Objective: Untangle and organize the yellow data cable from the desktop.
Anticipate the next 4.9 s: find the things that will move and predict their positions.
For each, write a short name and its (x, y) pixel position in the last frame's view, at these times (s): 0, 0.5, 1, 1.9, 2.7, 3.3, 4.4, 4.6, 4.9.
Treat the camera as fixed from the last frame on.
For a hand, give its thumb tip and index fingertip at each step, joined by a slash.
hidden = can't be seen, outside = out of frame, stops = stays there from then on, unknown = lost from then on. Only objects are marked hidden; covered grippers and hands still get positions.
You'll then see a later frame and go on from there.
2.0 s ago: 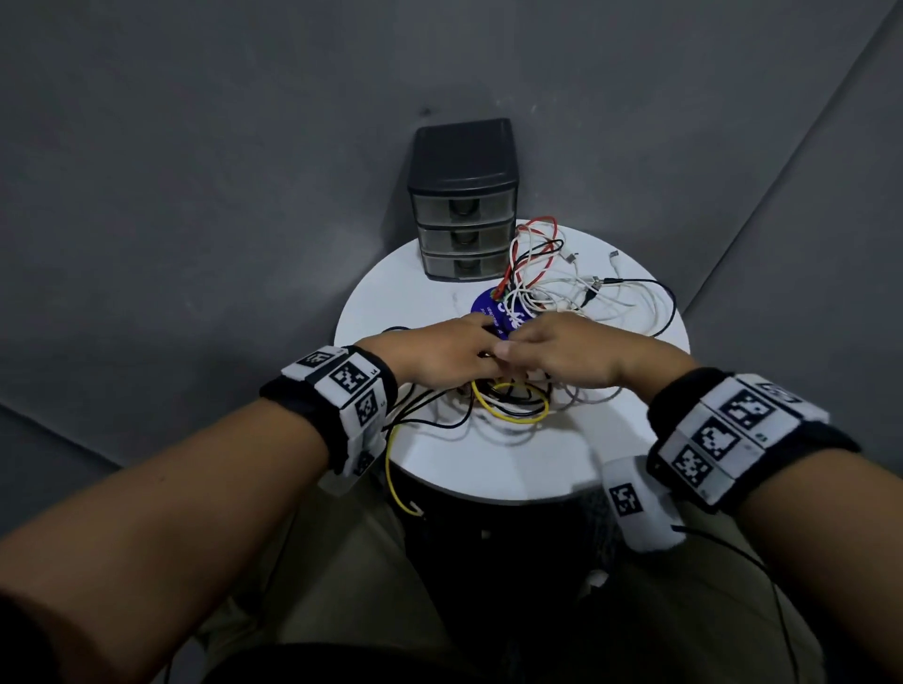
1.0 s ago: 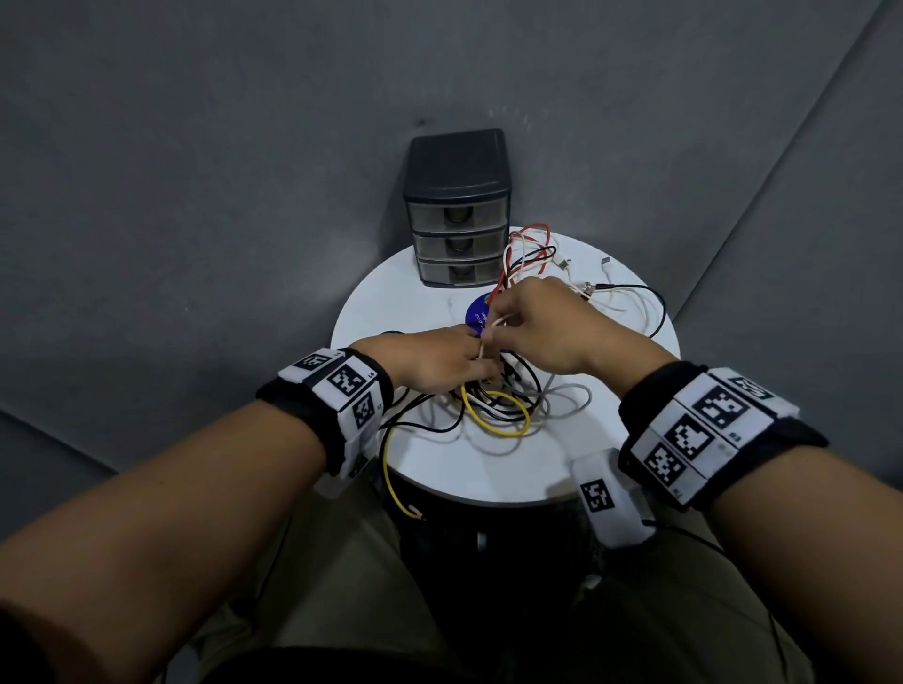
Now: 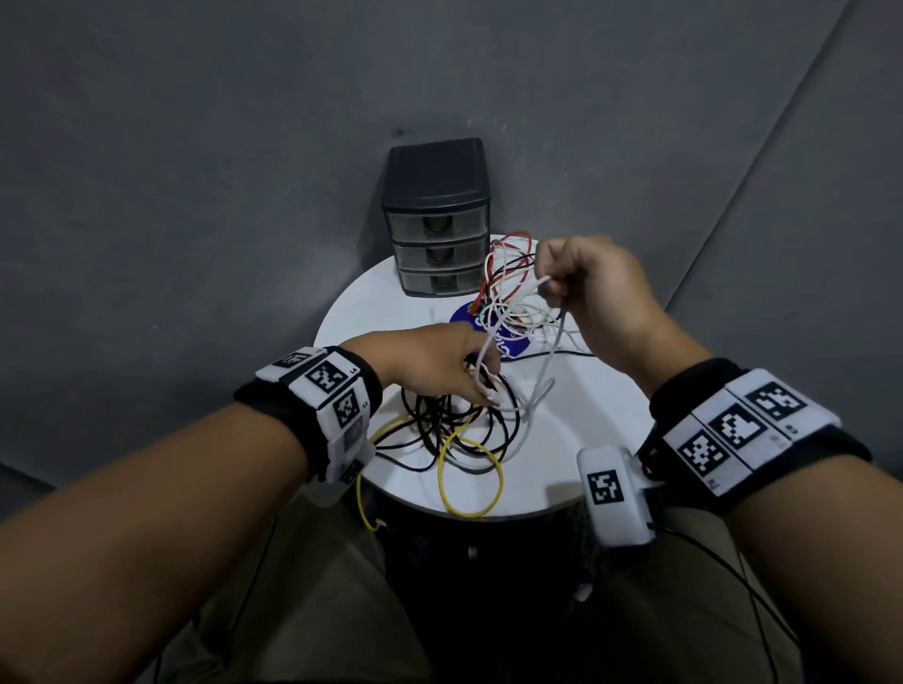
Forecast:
tangled yellow and black cables: (449, 437) (456, 440) (459, 438) (448, 425) (457, 415) (450, 398) (447, 404) (446, 401) (451, 407)
white data cable: (522, 346) (522, 380) (528, 381) (522, 422) (518, 312) (544, 268) (517, 280) (528, 276) (524, 300)
left hand: (491, 401)/(494, 378) (526, 399)/(541, 397) (539, 398)/(531, 407) (480, 351)/(500, 338) (529, 339)/(514, 361) (512, 363)/(497, 380) (508, 356)/(502, 385) (497, 358)/(488, 384) (520, 364)/(507, 375)
right hand: (551, 273)/(550, 288) (532, 344)/(531, 354) (544, 347)/(543, 351) (517, 352)/(515, 374) (531, 265)/(545, 217) (593, 215)/(577, 243) (574, 295)/(576, 317) (592, 280)/(588, 302) (567, 297)/(568, 317)

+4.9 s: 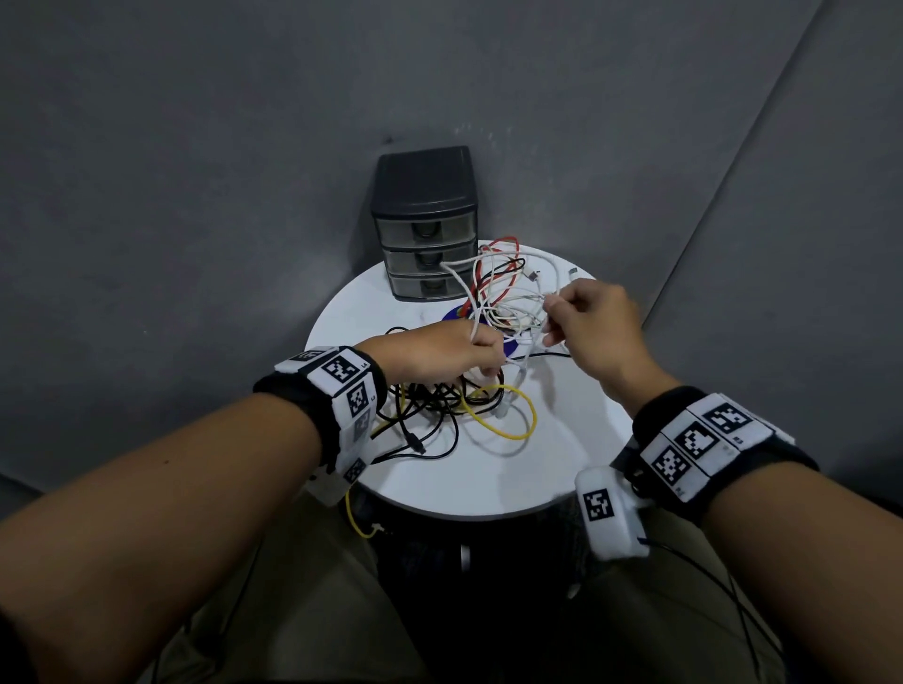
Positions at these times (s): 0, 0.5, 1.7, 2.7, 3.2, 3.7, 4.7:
tangled yellow and black cables: (440, 408) (434, 408) (426, 405) (417, 440) (390, 442) (411, 398) (413, 394)
white data cable: (511, 303) (512, 311) (461, 297) (462, 432) (511, 375) (520, 365) (540, 397)
left hand: (508, 365)/(495, 376) (511, 362)/(496, 356) (473, 332)/(469, 321) (412, 433)/(435, 387) (399, 439)/(431, 385) (466, 388)/(457, 359) (450, 330)/(451, 305)
right hand: (553, 300)/(553, 319) (552, 269)/(545, 285) (458, 358)/(458, 363) (413, 399)/(423, 411) (429, 454)/(429, 431) (456, 291)/(453, 297) (453, 311)/(457, 313)

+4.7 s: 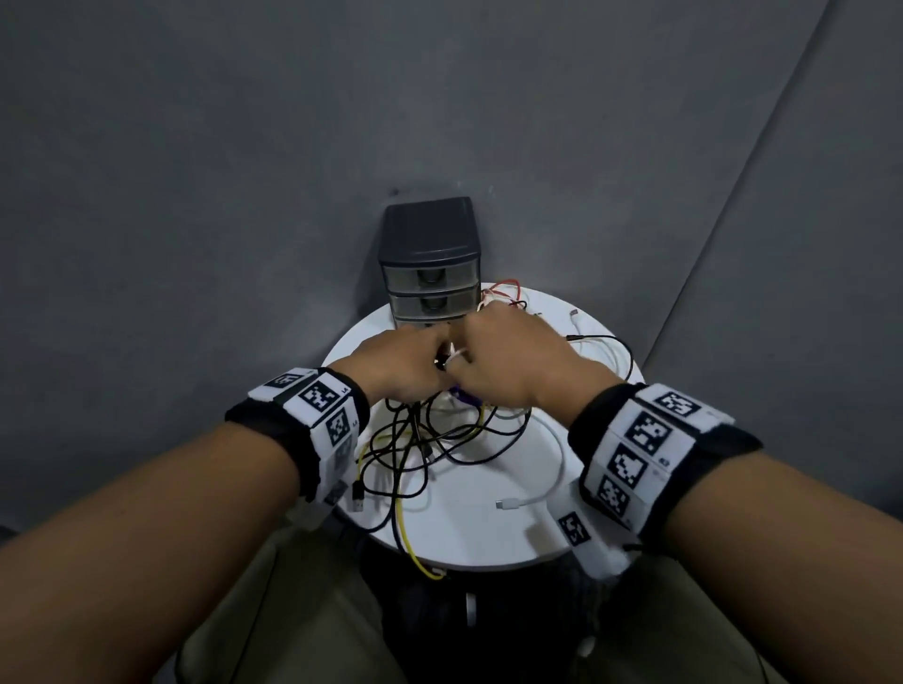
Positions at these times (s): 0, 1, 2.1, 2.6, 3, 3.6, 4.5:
tangled yellow and black cables: (420, 440) (427, 438) (421, 446) (424, 447) (424, 446) (417, 458) (416, 449)
white data cable: (547, 444) (553, 293) (509, 337) (542, 300) (539, 285) (514, 455) (493, 397)
left hand: (456, 375)/(457, 351) (443, 371)/(421, 379) (431, 360)/(419, 369) (446, 369)/(449, 359) (424, 367)/(419, 380) (429, 374)/(417, 391) (411, 370)/(399, 383)
right hand: (460, 359)/(464, 360) (570, 161)/(566, 177) (507, 208)/(532, 235) (603, 179)/(603, 202) (619, 108)/(621, 151) (448, 431)/(457, 426) (486, 330)/(485, 337)

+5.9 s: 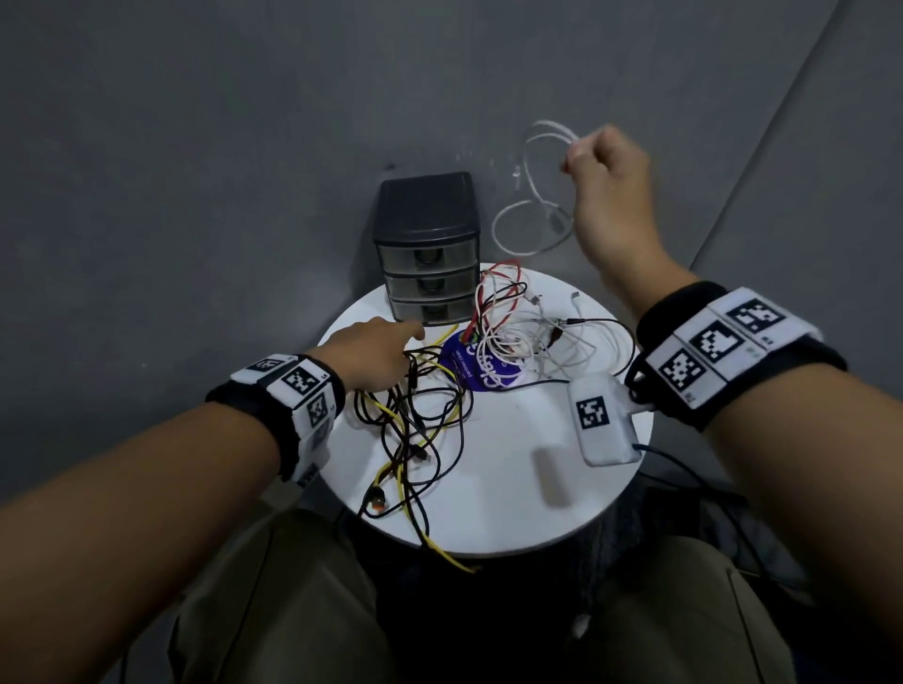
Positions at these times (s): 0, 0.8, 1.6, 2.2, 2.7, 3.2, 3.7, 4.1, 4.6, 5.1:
tangled yellow and black cables: (412, 430) (415, 438) (423, 441) (428, 446) (411, 432) (407, 431) stops
white data cable: (536, 197) (494, 331) (523, 342) (523, 342) (523, 342) (523, 342) hidden hidden hidden hidden
black data cable: hidden hidden (478, 453) (487, 461) (492, 468) (500, 470) (534, 313) (548, 341) (486, 382) (491, 438)
left hand: (402, 353)/(418, 332) (424, 354)/(424, 338) (396, 372)/(422, 374) (427, 388)/(415, 387) (403, 364)/(402, 366) (391, 364)/(402, 370) (391, 357)/(402, 364) (401, 351)/(413, 355) (391, 336)/(408, 337) (397, 349)/(404, 374)
right hand: (574, 146)/(564, 166) (504, 339)/(488, 286) (485, 438)/(470, 434) (480, 415)/(477, 426) (488, 410)/(475, 426) (488, 399)/(480, 419) (516, 242)/(501, 260) (548, 299)/(510, 307) (500, 386)/(487, 397) (473, 334)/(464, 350)

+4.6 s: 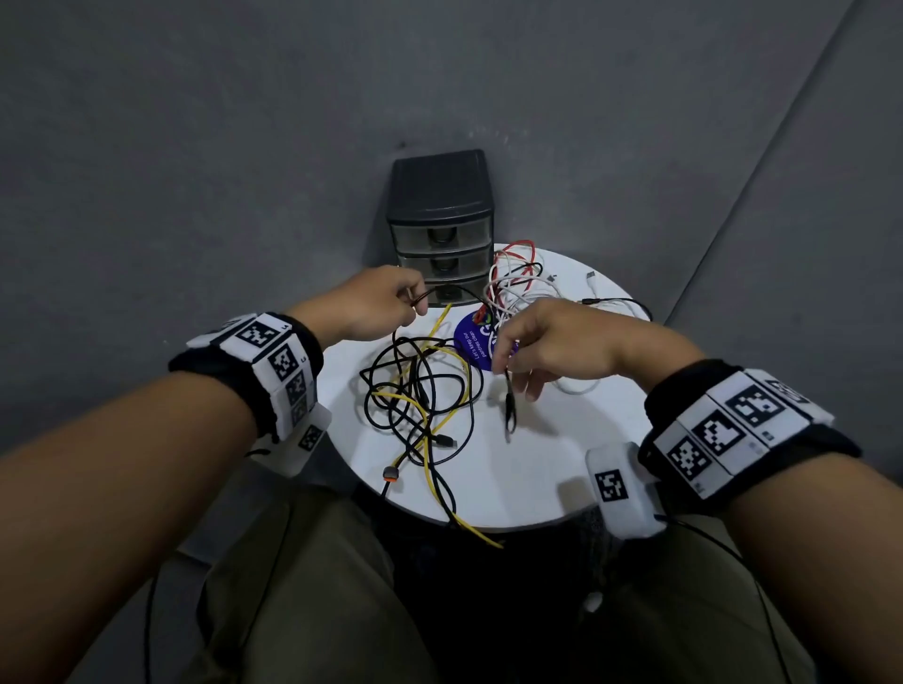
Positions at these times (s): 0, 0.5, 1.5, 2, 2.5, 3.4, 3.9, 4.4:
tangled yellow and black cables: (418, 406) (420, 404) (446, 392) (448, 372) (444, 383) (445, 384) (441, 385) (435, 375)
black data cable: (501, 360) (507, 416) (502, 415) (512, 263) (509, 395) (515, 235) (519, 238) (607, 178)
left hand: (406, 314)/(423, 315) (412, 327)/(419, 352) (457, 323)/(476, 298) (456, 278)/(457, 291) (481, 266)/(481, 292) (482, 272)/(474, 299) (489, 280)/(477, 305) (472, 284)/(467, 301)
right hand: (515, 363)/(502, 373) (488, 311)/(479, 328) (484, 250)/(468, 248) (553, 144)/(542, 121) (485, 264)/(492, 271) (496, 258)/(502, 238) (485, 246)/(494, 271) (652, 139)/(628, 143)

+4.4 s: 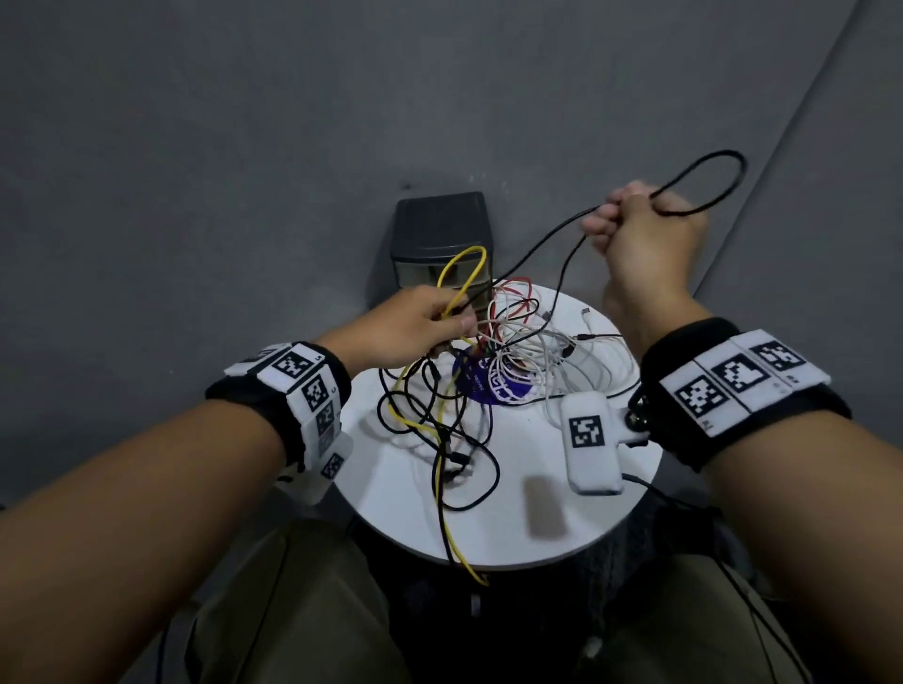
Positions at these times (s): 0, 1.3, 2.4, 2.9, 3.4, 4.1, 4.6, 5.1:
tangled yellow and black cables: (435, 409) (425, 417) (421, 421) (423, 420) (414, 410) (385, 388) (366, 367) (379, 353)
black data cable: (600, 226) (567, 235) (540, 372) (552, 375) (552, 375) (520, 384) (500, 410) (544, 370)
left hand: (472, 321)/(467, 337) (442, 317)/(441, 338) (423, 328)/(438, 317) (428, 317)/(442, 306) (436, 301)/(455, 292) (404, 276)/(423, 273) (374, 243)/(393, 241) (373, 211)/(396, 203)
right hand: (641, 192)/(618, 195) (606, 179)/(594, 198) (562, 368)/(533, 362) (583, 336)/(564, 305) (477, 353)/(444, 354) (498, 322)/(493, 293) (484, 329)/(475, 291) (428, 374)/(443, 384)

